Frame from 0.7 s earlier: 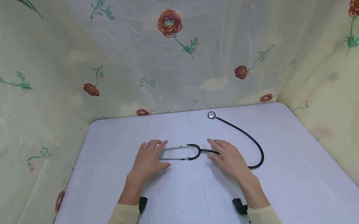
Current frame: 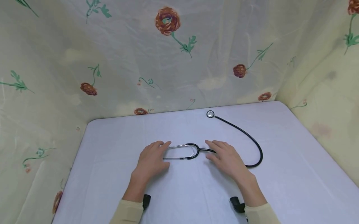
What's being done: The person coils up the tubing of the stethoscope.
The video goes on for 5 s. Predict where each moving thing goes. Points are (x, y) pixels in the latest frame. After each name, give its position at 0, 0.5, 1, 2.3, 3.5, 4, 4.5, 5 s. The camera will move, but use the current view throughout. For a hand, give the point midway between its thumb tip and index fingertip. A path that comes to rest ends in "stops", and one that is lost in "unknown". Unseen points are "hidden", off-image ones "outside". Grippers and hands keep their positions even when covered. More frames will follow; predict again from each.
left hand: (175, 149) (179, 150) (179, 152) (181, 153) (180, 153) (179, 154) (180, 154) (183, 152)

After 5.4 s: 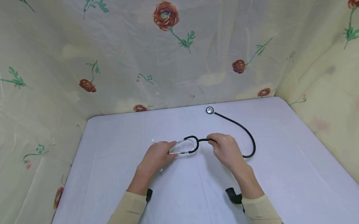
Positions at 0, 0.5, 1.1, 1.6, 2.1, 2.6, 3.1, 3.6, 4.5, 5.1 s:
black and silver stethoscope: (199, 140) (198, 140) (198, 140) (196, 137) (192, 137) (192, 138) (195, 142) (198, 146) (204, 159) (204, 159)
left hand: (183, 148) (183, 150) (182, 149) (180, 146) (177, 147) (177, 147) (181, 150) (184, 153) (192, 158) (195, 157)

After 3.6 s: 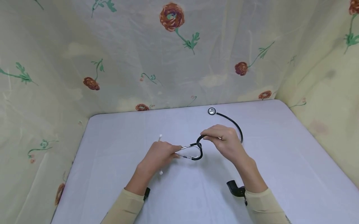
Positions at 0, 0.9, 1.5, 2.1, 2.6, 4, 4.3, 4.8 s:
black and silver stethoscope: (200, 146) (206, 159) (206, 159) (205, 156) (203, 147) (193, 130) (190, 129) (188, 128)
left hand: (186, 152) (194, 157) (197, 157) (197, 154) (196, 149) (190, 138) (188, 138) (186, 137)
right hand: (207, 135) (202, 136) (201, 139) (199, 143) (200, 144) (195, 144) (193, 145) (192, 148)

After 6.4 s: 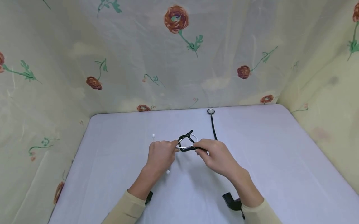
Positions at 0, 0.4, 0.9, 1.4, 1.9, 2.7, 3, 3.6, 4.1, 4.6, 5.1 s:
black and silver stethoscope: (188, 137) (195, 145) (202, 152) (204, 156) (205, 158) (201, 151) (199, 147) (193, 141) (191, 139) (187, 136) (184, 134)
left hand: (185, 145) (189, 151) (194, 158) (197, 161) (198, 162) (197, 157) (195, 155) (192, 149) (190, 148) (186, 145) (185, 143)
right hand: (200, 147) (204, 142) (206, 140) (206, 141) (206, 142) (206, 145) (206, 147) (205, 151) (201, 154) (199, 154) (198, 158)

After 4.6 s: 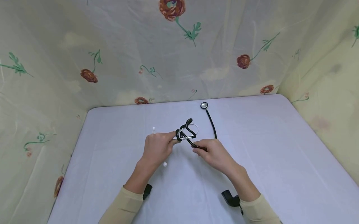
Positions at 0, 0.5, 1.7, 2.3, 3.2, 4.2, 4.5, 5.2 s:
black and silver stethoscope: (186, 129) (183, 128) (187, 140) (194, 148) (201, 154) (201, 148) (196, 142) (194, 136)
left hand: (185, 138) (183, 136) (187, 147) (191, 153) (196, 158) (199, 152) (196, 148) (194, 145)
right hand: (198, 147) (197, 150) (193, 145) (197, 142) (202, 143) (205, 141) (206, 143) (201, 141)

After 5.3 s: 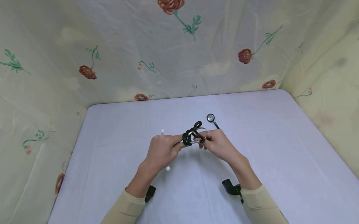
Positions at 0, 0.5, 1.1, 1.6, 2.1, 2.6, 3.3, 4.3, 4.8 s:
black and silver stethoscope: (193, 133) (184, 126) (182, 125) (182, 126) (181, 128) (183, 135) (192, 146) (200, 151) (201, 146)
left hand: (193, 142) (186, 136) (183, 134) (183, 136) (181, 137) (182, 142) (188, 150) (194, 154) (196, 149)
right hand: (201, 139) (200, 143) (199, 149) (200, 150) (197, 151) (197, 146) (199, 138) (204, 135) (206, 134)

